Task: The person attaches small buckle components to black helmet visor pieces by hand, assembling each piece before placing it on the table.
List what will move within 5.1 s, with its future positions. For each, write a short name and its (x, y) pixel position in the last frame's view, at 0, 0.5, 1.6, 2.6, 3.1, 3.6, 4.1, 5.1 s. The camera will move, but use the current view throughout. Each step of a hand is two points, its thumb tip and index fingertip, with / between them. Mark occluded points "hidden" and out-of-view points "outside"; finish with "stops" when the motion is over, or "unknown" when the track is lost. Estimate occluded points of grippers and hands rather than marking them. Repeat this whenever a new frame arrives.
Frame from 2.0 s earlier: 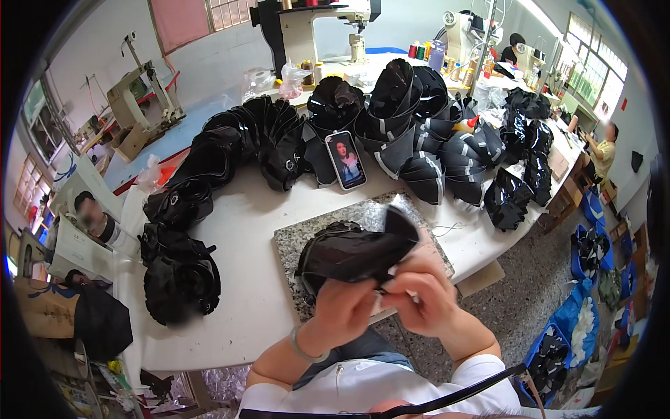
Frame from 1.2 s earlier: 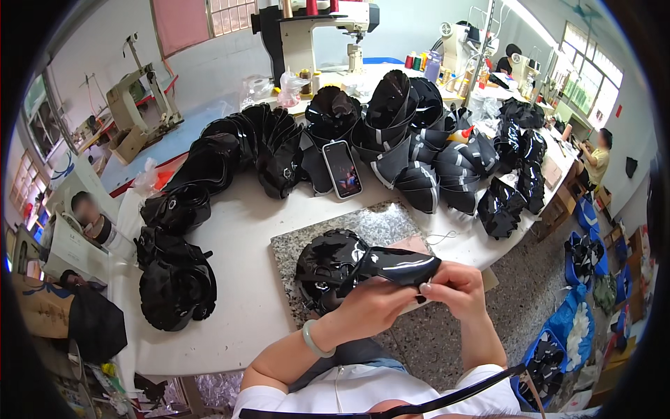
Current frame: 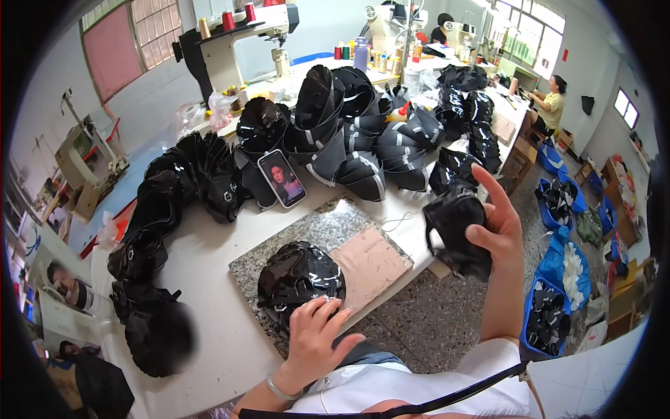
glossy black piece with buckle strap: (459, 230) (382, 213) (371, 230) stops
glossy black piece with buckle strap: (300, 281) (300, 281) (279, 296) (281, 299) (285, 293) stops
left hand: (361, 340)/(347, 314) (319, 341)/(296, 321) (269, 285)/(275, 279) (275, 295)/(279, 286) (276, 291)/(276, 285) (276, 284)/(273, 281) (271, 301)/(265, 287) (292, 327)/(281, 314)
right hand: (461, 235)/(465, 174) (364, 249)/(366, 221) (308, 275)/(297, 267) (286, 292)/(279, 284) (313, 185)/(308, 150) (288, 287)/(275, 275) (300, 287)/(296, 277) (301, 318)/(290, 313)

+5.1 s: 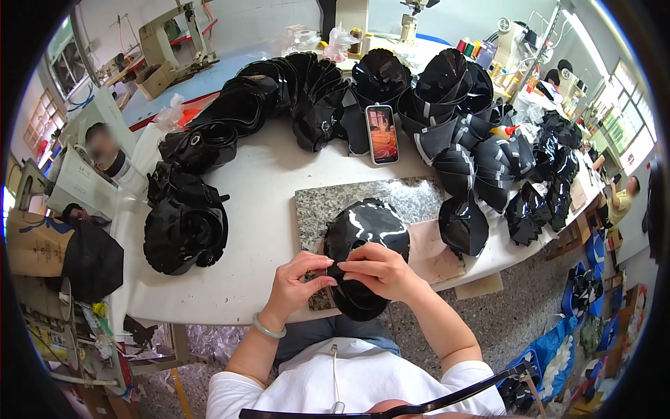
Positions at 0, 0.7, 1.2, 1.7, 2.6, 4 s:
glossy black piece with buckle strap: (366, 251) (369, 253) (368, 255) (367, 253) (390, 240) (322, 216)
left hand: (334, 282)/(331, 265) (337, 281)/(337, 263) (338, 283)/(337, 264) (339, 283)/(337, 263) (316, 278)/(300, 243) (339, 241)/(339, 228)
right hand: (350, 277)/(344, 268) (346, 272)/(343, 266) (345, 274)/(341, 268) (344, 276)/(345, 270) (420, 222)/(424, 213) (359, 221)/(355, 209)

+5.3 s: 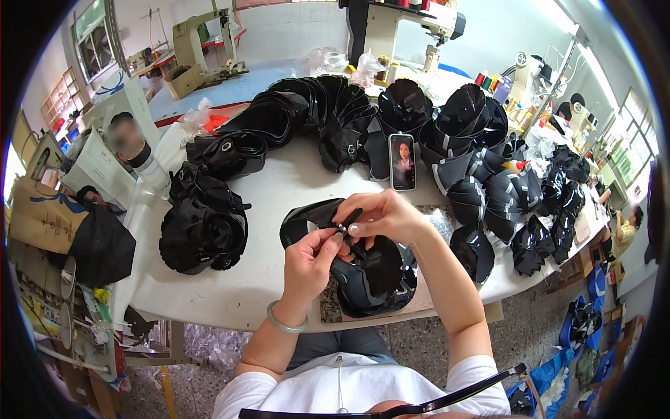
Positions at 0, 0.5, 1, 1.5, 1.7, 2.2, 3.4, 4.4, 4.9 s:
glossy black piece with buckle strap: (327, 230) (325, 242) (327, 246) (346, 239) (347, 233) (351, 232) (378, 239) (453, 245) (468, 271)
left hand: (336, 236)/(343, 232) (318, 256)/(329, 264) (329, 269)/(330, 265) (338, 268)/(338, 266) (347, 267)/(346, 261) (349, 260)/(347, 251) (340, 265)/(340, 262) (346, 252)/(349, 244) (382, 271)/(376, 267)
right hand: (349, 230)/(338, 221) (347, 264)/(339, 262) (344, 288)/(356, 295) (358, 285)/(361, 283) (366, 271)/(360, 258) (356, 241)/(351, 231) (353, 259)/(358, 253) (364, 227)/(370, 224) (368, 217)/(364, 198)

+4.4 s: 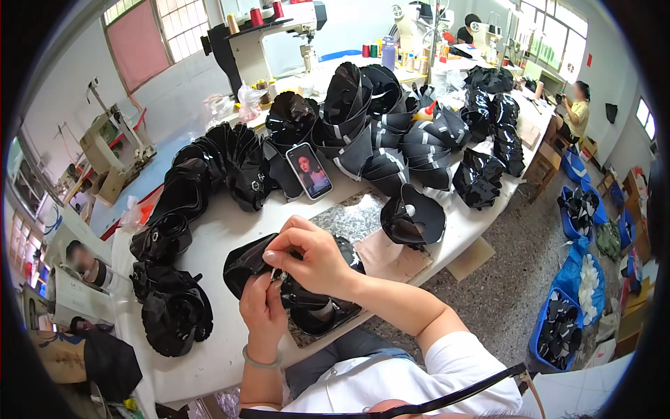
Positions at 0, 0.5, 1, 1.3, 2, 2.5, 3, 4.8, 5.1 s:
glossy black piece with buckle strap: (412, 218) (412, 218) (412, 218) (413, 218) (502, 123) (494, 159) hidden hidden hidden
glossy black piece with buckle strap: (262, 264) (294, 279) (469, 166) (492, 207) (539, 113) (500, 149) (497, 155) stops
glossy black piece with buckle strap: (322, 293) (322, 293) (322, 293) (322, 293) (322, 293) (322, 293) (321, 273) (323, 285) (324, 287)
left hand: (274, 281)/(272, 273) (307, 285)/(297, 285) (332, 314)/(322, 293) (338, 333)/(325, 309) (336, 323)/(307, 311) (335, 330)/(307, 322) (349, 322)/(320, 308) (300, 273)/(312, 273) (311, 276)/(320, 277)
right hand: (269, 255)/(275, 250) (273, 243)/(271, 226) (476, 173)/(478, 120) (418, 208)/(428, 201) (500, 147)/(494, 114) (490, 156)/(484, 155) (385, 258)/(378, 246) (330, 276)/(324, 268) (326, 280)/(317, 274)

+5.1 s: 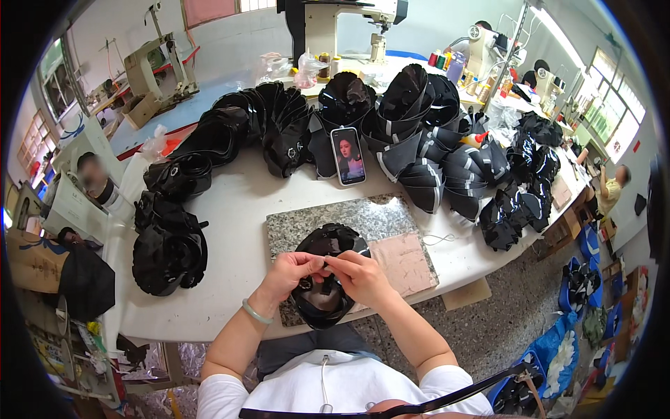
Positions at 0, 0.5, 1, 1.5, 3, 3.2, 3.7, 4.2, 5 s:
glossy black piece with buckle strap: (329, 274) (330, 274) (335, 272) (337, 274) (337, 270) (339, 271) (342, 267) (349, 242) (339, 252)
left hand: (320, 260)/(327, 264) (325, 263)/(324, 261) (307, 256)/(305, 249) (317, 291)/(323, 276) (309, 281)/(310, 266) (310, 281)/(310, 266) (308, 279)/(310, 266) (303, 283)/(290, 241) (336, 272)/(339, 261)
right hand: (333, 269)/(327, 260) (329, 270)/(323, 248) (338, 265)/(335, 257) (343, 262)/(339, 250) (321, 279)/(319, 269) (318, 279)/(314, 270) (323, 280)/(325, 273) (352, 230)/(360, 226) (356, 250)/(358, 230)

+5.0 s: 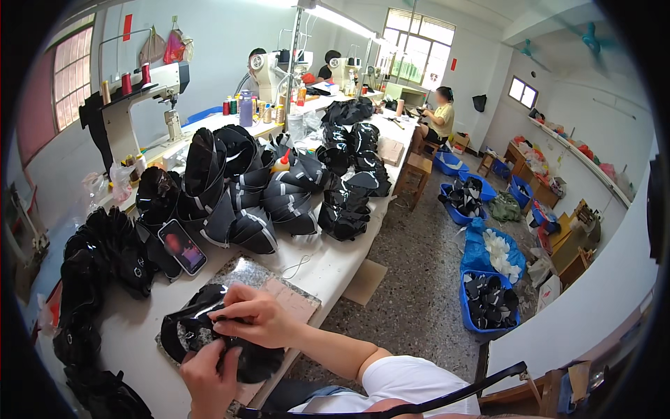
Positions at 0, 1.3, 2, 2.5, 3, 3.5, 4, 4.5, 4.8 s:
glossy black piece with buckle strap: (220, 335) (226, 340) (227, 339) (202, 335) (196, 333) (199, 337) (205, 333) (213, 347) (217, 347)
left hand: (223, 354)/(220, 344) (207, 333)/(209, 325) (204, 331)/(210, 322) (198, 343)/(214, 342) (208, 347)/(217, 341) (214, 346)/(218, 336) (210, 343)/(213, 332) (218, 347)/(222, 340) (215, 347)/(221, 341)
right hand: (222, 329)/(211, 313) (199, 307)/(195, 309) (204, 316)/(196, 315) (223, 339)/(213, 345) (230, 363)/(227, 364) (224, 338)/(211, 341) (236, 357)/(227, 355) (218, 333)/(207, 327) (214, 333)/(207, 330)

